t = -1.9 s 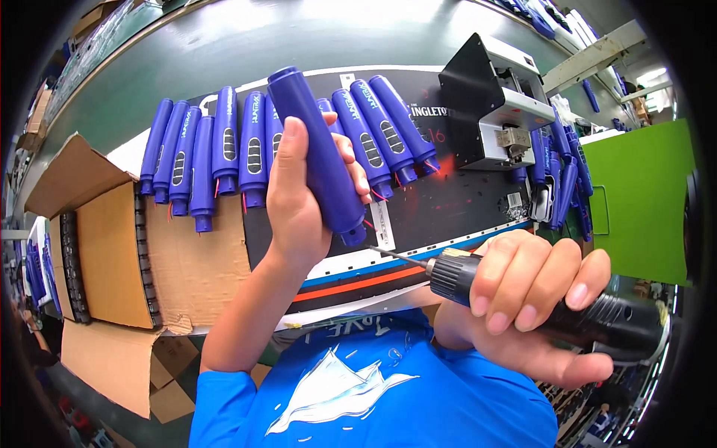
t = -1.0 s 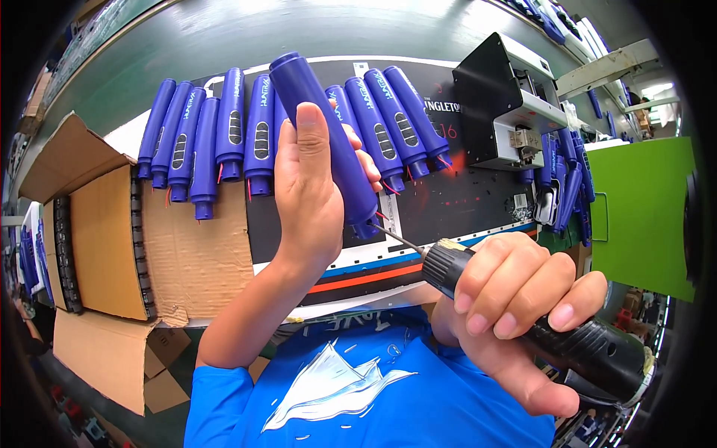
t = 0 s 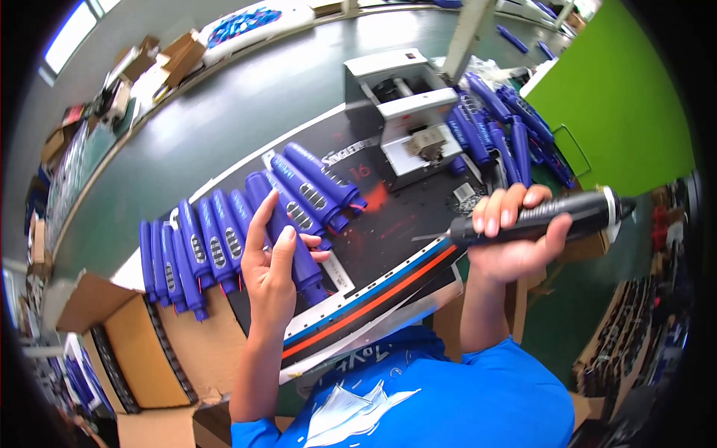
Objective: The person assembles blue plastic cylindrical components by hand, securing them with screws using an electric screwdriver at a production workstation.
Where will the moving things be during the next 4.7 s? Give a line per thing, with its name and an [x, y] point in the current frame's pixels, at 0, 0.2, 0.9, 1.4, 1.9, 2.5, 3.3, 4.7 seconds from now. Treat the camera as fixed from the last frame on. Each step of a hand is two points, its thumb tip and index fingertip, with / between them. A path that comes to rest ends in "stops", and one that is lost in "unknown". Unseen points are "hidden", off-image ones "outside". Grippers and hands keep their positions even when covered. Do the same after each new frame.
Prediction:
black electric screwdriver: [538, 221] [561, 163] [500, 90] [620, 246] [616, 272] [519, 269] [445, 307] [559, 173]
blue cylindrical handle: [287, 239] [307, 176] [345, 159] [341, 155] stops
blue cylindrical handle: hidden hidden hidden [441, 122] [459, 170] [269, 264] [254, 269] [264, 270]
left hand: [289, 226]/[265, 186] [330, 162]/[308, 129] [366, 154]/[368, 136] [461, 169]/[454, 155] [427, 124]/[402, 70] [196, 222]/[248, 193] [192, 222]/[223, 208] [217, 220]/[242, 211]
right hand: [573, 224]/[530, 199] [573, 154]/[540, 145] [466, 93]/[466, 102] [644, 253]/[621, 228] [647, 301]/[631, 264] [604, 299]/[549, 249] [535, 363]/[468, 297] [549, 177]/[561, 162]

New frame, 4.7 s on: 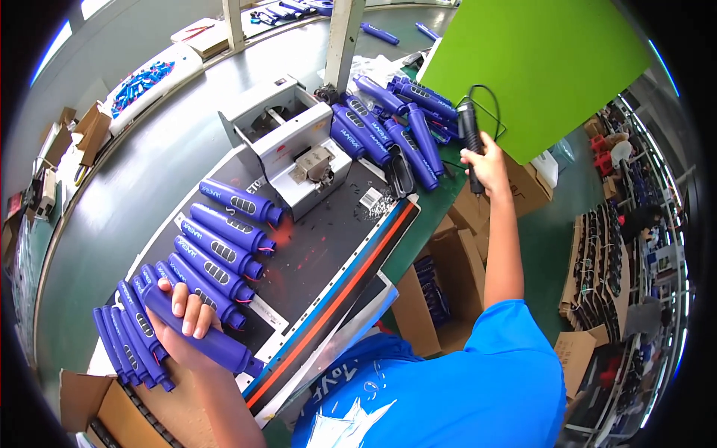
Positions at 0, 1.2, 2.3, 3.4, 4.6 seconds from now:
black electric screwdriver: [472, 143] hidden hidden hidden [443, 139]
blue cylindrical handle: [203, 333] [235, 343] [249, 185] [241, 183] [241, 183]
left hand: [149, 298]/[164, 285] [157, 346]/[185, 305] outside outside [163, 435]/[145, 427]
right hand: [462, 151]/[471, 132] [275, 380]/[252, 342] [256, 217]/[233, 194] [120, 431]/[110, 434] [163, 417]/[152, 406]

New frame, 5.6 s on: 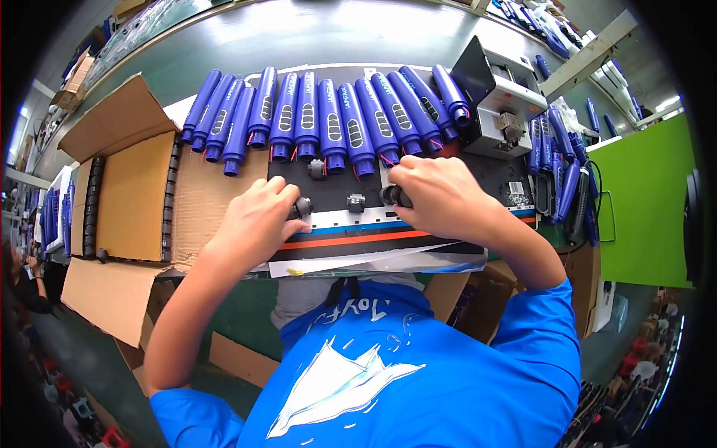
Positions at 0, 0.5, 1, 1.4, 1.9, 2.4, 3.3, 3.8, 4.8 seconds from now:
black plastic end cap: [356, 203] [356, 203] [356, 203] [356, 203] [356, 203] [356, 203] [356, 203] [355, 209] [395, 220]
black plastic end cap: [390, 196] [387, 200] [387, 200] [387, 200] [387, 200] [387, 200] [387, 200] [376, 199] [354, 196]
black plastic end cap: [403, 198] [423, 197] stops
black plastic end cap: hidden [442, 195] [456, 196] [458, 190] [462, 195] [455, 190] stops
black plastic end cap: [303, 206] [288, 212] [311, 204] [314, 202] [288, 206] [282, 200] [282, 200] [343, 225] hidden
black plastic end cap: hidden [271, 217] [296, 211] [298, 209] [270, 214] [257, 209] [288, 199] stops
left hand: [303, 226]/[292, 201] [286, 226]/[278, 204] [301, 218]/[305, 194] [304, 217]/[303, 192] [280, 220]/[273, 196] [267, 220]/[265, 196] [290, 213]/[294, 185] [348, 234]/[340, 211] [352, 216]/[361, 193]
right hand: [406, 209]/[411, 190] [422, 214]/[435, 184] [448, 215]/[447, 176] [455, 203]/[452, 182] [458, 204]/[462, 191] [452, 203]/[455, 168] [451, 218]/[460, 190] [387, 219]/[376, 195] [408, 239]/[403, 221]

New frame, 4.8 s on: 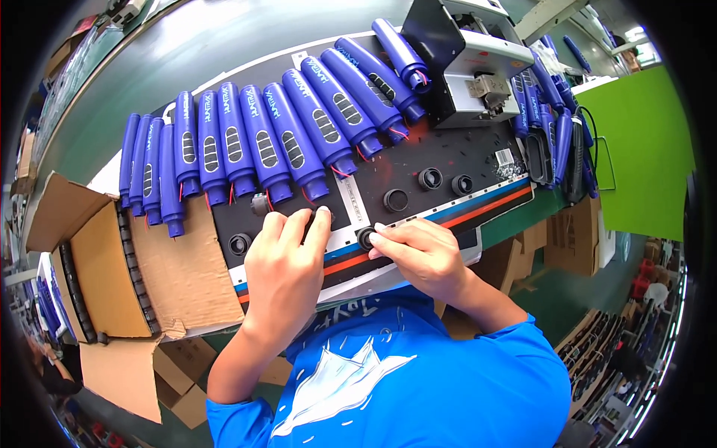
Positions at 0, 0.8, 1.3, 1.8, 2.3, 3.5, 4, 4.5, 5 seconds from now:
blue cylindrical handle: [128, 158] [128, 158] [128, 158] [128, 158] [128, 158] [128, 158] [128, 158] [128, 158] [136, 133]
black plastic end cap: [261, 204] [260, 204] [259, 204] [227, 221] stops
black plastic end cap: hidden hidden hidden [209, 251] [180, 283] [212, 254] [209, 250] [206, 246] [203, 242]
left hand: [318, 242]/[320, 215] [319, 212]/[311, 201] [263, 213]/[245, 205] [238, 231]/[222, 206] [197, 260]/[185, 238] [222, 262]/[204, 234] [236, 220]/[228, 208] [176, 186]/[174, 180] [132, 142]/[126, 129]
right hand: [387, 250]/[377, 235] [492, 207]/[494, 196] [506, 165]/[515, 147] [400, 210]/[386, 186] [395, 213]/[388, 196] [418, 222]/[426, 206] [437, 207]/[444, 187] [440, 200]/[448, 185] [444, 205]/[454, 199]

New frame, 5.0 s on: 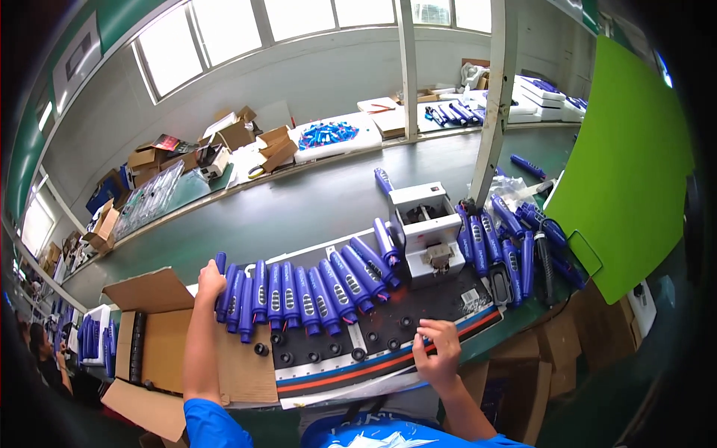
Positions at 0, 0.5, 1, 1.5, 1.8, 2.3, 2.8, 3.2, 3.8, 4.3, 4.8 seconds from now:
blue cylindrical handle: [220, 274] [238, 313] [423, 371] [464, 371] [461, 367] [457, 348] [428, 344] [412, 345] [415, 348] [415, 325] [241, 236]
blue cylindrical handle: [384, 181] [384, 181] [384, 181] [384, 181] [384, 181] [384, 181] [384, 181] [384, 181] [384, 181] [384, 181] [355, 191]
black plastic end cap: [358, 354] [358, 354] [358, 354] [358, 354] [358, 354] hidden hidden hidden hidden [361, 356] [360, 369]
black plastic end cap: [393, 345] [393, 345] [393, 345] [393, 345] [393, 345] [393, 345] [395, 352] [389, 351] [366, 341] [347, 336] [275, 254]
left hand: [217, 279]/[212, 268] [242, 325]/[222, 303] [402, 397]/[395, 374] [426, 397]/[428, 370] [410, 387]/[425, 367] [387, 363]/[386, 344] [403, 366]/[400, 331] [399, 361]/[399, 326] [397, 360]/[391, 321] [368, 377]/[362, 360] [368, 378]/[361, 370]
right hand: [418, 338]/[420, 332] [411, 351]/[413, 345] [444, 361]/[447, 358] [524, 359]/[509, 361] [472, 370]/[474, 364] [473, 352]/[478, 340] [433, 339]/[441, 335] [406, 351]/[412, 343] [401, 364]/[406, 356] [453, 312]/[451, 310] [282, 174]/[287, 181]

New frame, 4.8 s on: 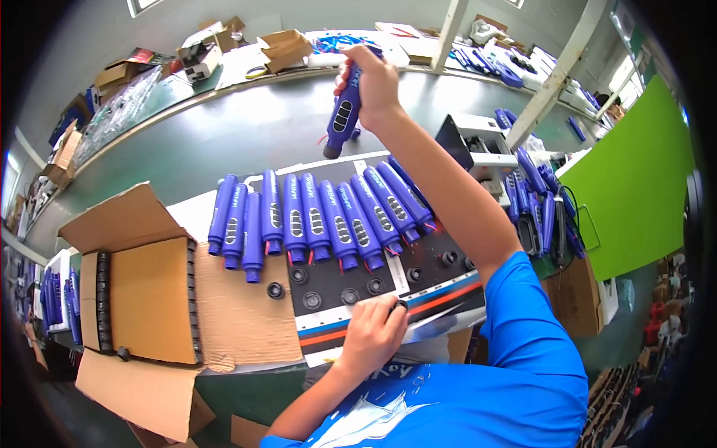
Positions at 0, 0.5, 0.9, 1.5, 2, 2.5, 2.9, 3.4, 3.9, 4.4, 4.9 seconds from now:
blue cylindrical handle: [430, 165] [430, 165] [430, 165] [430, 165] [430, 165] [430, 165] [430, 165] [430, 165] [405, 138] [445, 152] [487, 325]
blue cylindrical handle: [347, 103] [294, 106] [242, 95] stops
blue cylindrical handle: [379, 110] [353, 108] [337, 108] [424, 78] [565, 208] [538, 181] [526, 179] hidden hidden hidden hidden
black plastic end cap: [449, 259] [449, 259] [449, 259] [449, 259] [449, 259] [449, 259] [450, 254] [433, 284] stops
black plastic end cap: [332, 151] [295, 153] [196, 105] stops
left hand: [407, 317]/[402, 308] [405, 317]/[406, 299] [408, 316]/[407, 296] [403, 317]/[402, 297] [394, 318]/[396, 299] [401, 319]/[399, 300] [402, 317]/[400, 297] [406, 317]/[399, 297] [404, 316]/[404, 294] [409, 323]/[407, 303] [428, 349]/[426, 338]
right hand: [343, 53]/[344, 65] [293, 87]/[303, 90] [341, 112]/[348, 105] [425, 90]/[439, 84] [562, 216]/[568, 215] [532, 184]/[538, 179] [447, 259]/[450, 243] [432, 270]/[436, 257] [402, 145]/[405, 135] [449, 141]/[448, 124] [464, 347]/[485, 318]

